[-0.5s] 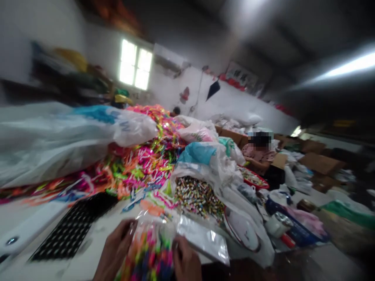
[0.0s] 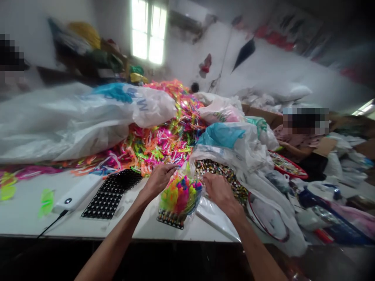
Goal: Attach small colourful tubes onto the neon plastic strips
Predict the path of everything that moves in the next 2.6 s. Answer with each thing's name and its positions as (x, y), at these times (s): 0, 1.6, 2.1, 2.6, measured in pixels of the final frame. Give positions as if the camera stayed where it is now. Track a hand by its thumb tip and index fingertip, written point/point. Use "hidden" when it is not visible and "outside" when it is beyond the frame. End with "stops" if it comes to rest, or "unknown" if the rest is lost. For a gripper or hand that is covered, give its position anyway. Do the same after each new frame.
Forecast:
clear bag of colourful pieces: (179, 199) hidden hidden (190, 194)
right hand: (205, 179)/(203, 184) (216, 169)/(214, 166) (265, 214)/(268, 215) (268, 215)/(267, 217)

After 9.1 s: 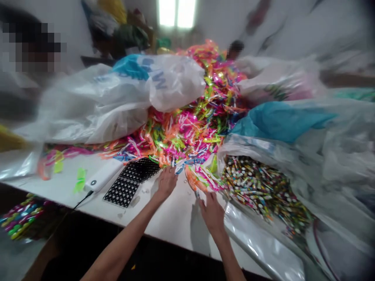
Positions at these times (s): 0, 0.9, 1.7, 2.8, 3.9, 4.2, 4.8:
blue plastic strip: (180, 169) (168, 194) (190, 206) (162, 239) (180, 194) stops
blue plastic strip: hidden (178, 178) (178, 178) (178, 178) (187, 176) (178, 224) (171, 224)
left hand: (177, 176)/(177, 169) (169, 192)/(174, 186) (195, 209)/(195, 213) (193, 217)/(191, 230) (188, 181)/(191, 177) (201, 206)/(202, 207) (196, 216)/(200, 217)
right hand: (204, 202)/(202, 196) (234, 190)/(235, 188) (199, 215)/(197, 209) (197, 214)/(198, 211) (235, 199)/(233, 197) (212, 197)/(214, 192) (203, 200)/(205, 198)

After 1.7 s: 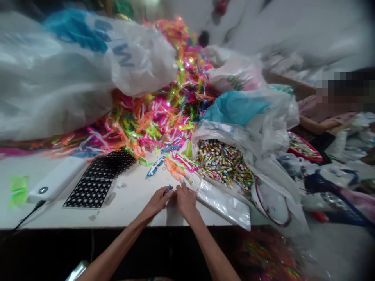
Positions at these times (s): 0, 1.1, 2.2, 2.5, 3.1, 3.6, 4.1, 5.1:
blue plastic strip: (169, 189) (145, 225) (160, 180) stops
blue plastic strip: (156, 166) (156, 166) (165, 163) (160, 207) (152, 210) (146, 212) (147, 212) (149, 211)
left hand: (174, 190)/(174, 194) (173, 197)/(172, 209) (165, 167)/(168, 163) (179, 187)/(181, 187) (176, 196)/(179, 196) (179, 192)/(177, 201) (182, 194)/(175, 202) (175, 201)/(176, 204)
right hand: (177, 195)/(176, 190) (176, 194)/(177, 192) (206, 175)/(205, 174) (188, 177)/(189, 172) (181, 181)/(183, 179) (178, 186)/(181, 185) stops

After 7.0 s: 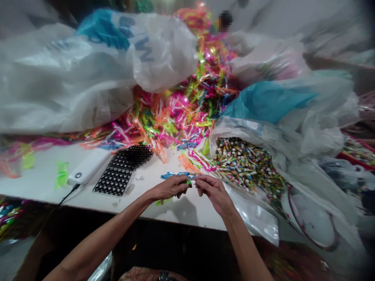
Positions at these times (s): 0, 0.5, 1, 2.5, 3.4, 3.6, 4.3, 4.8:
neon green plastic strip: (162, 201) (164, 199) hidden hidden hidden hidden (177, 188) (177, 188)
neon orange plastic strip: (161, 154) (161, 154) (161, 154) (171, 202) (174, 199) (174, 200) (195, 174) (178, 180)
blue plastic strip: hidden hidden hidden (187, 146) (187, 146) (187, 146) (187, 146) (185, 162)
left hand: (191, 186)/(190, 191) (188, 192)/(189, 196) (195, 193)/(190, 202) (200, 189)/(200, 194) (200, 194)/(201, 199) (199, 195)/(199, 201) (198, 178)/(192, 181) (194, 143)/(196, 144)
right hand: (198, 181)/(194, 180) (196, 186)/(194, 183) (195, 193)/(192, 191) (207, 186)/(202, 184) (208, 188)/(204, 189) (206, 191)/(202, 193) (205, 178)/(203, 170) (223, 179)/(221, 177)

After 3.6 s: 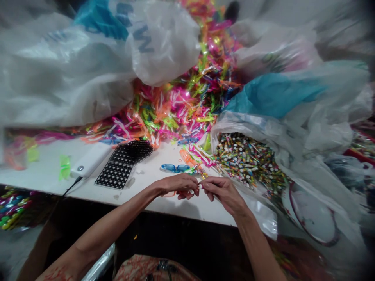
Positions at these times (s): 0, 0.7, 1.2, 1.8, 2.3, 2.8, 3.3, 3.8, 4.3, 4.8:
neon orange plastic strip: (173, 194) (194, 168) (178, 174) (178, 174) (178, 174) (178, 174) (178, 174) (178, 174) (178, 174) hidden
blue plastic strip: (186, 141) (186, 141) (185, 157) (182, 180) (176, 191) (179, 189) (174, 167) (174, 167) (174, 167) hidden
bunch of orange and white strips: hidden hidden hidden hidden hidden hidden hidden hidden (151, 123) (161, 155)
left hand: (198, 189)/(198, 195) (198, 173)/(191, 176) (194, 138)/(197, 139) (201, 168)/(197, 175) (201, 179)/(203, 180) (206, 180)/(203, 187) (177, 141)/(174, 142) (164, 129)/(161, 129) (147, 131)/(148, 126) (166, 147)/(166, 152)
right hand: (204, 185)/(201, 187) (204, 172)/(202, 165) (222, 174)/(221, 173) (217, 159)/(217, 160) (210, 173)/(206, 172) (211, 181)/(206, 178) (215, 162)/(217, 155) (211, 175)/(211, 166) (201, 174)/(200, 170) (171, 159)/(173, 153)

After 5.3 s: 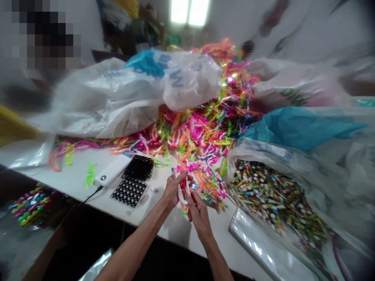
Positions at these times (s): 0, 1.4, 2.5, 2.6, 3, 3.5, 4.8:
bunch of orange and white strips: (184, 191) (190, 212) (188, 224) (188, 225) (187, 226) (186, 220) (194, 168)
left hand: (186, 173)/(189, 177) (204, 195)/(200, 197) (208, 224)/(205, 219) (208, 224)/(205, 219) (207, 231)/(205, 222) (200, 234)/(198, 230) (191, 170)/(196, 169)
right hand: (189, 194)/(185, 197) (244, 193)/(244, 195) (220, 215)/(216, 210) (221, 215)/(216, 210) (219, 225)/(215, 220) (207, 235)/(205, 238) (230, 185)/(232, 180)

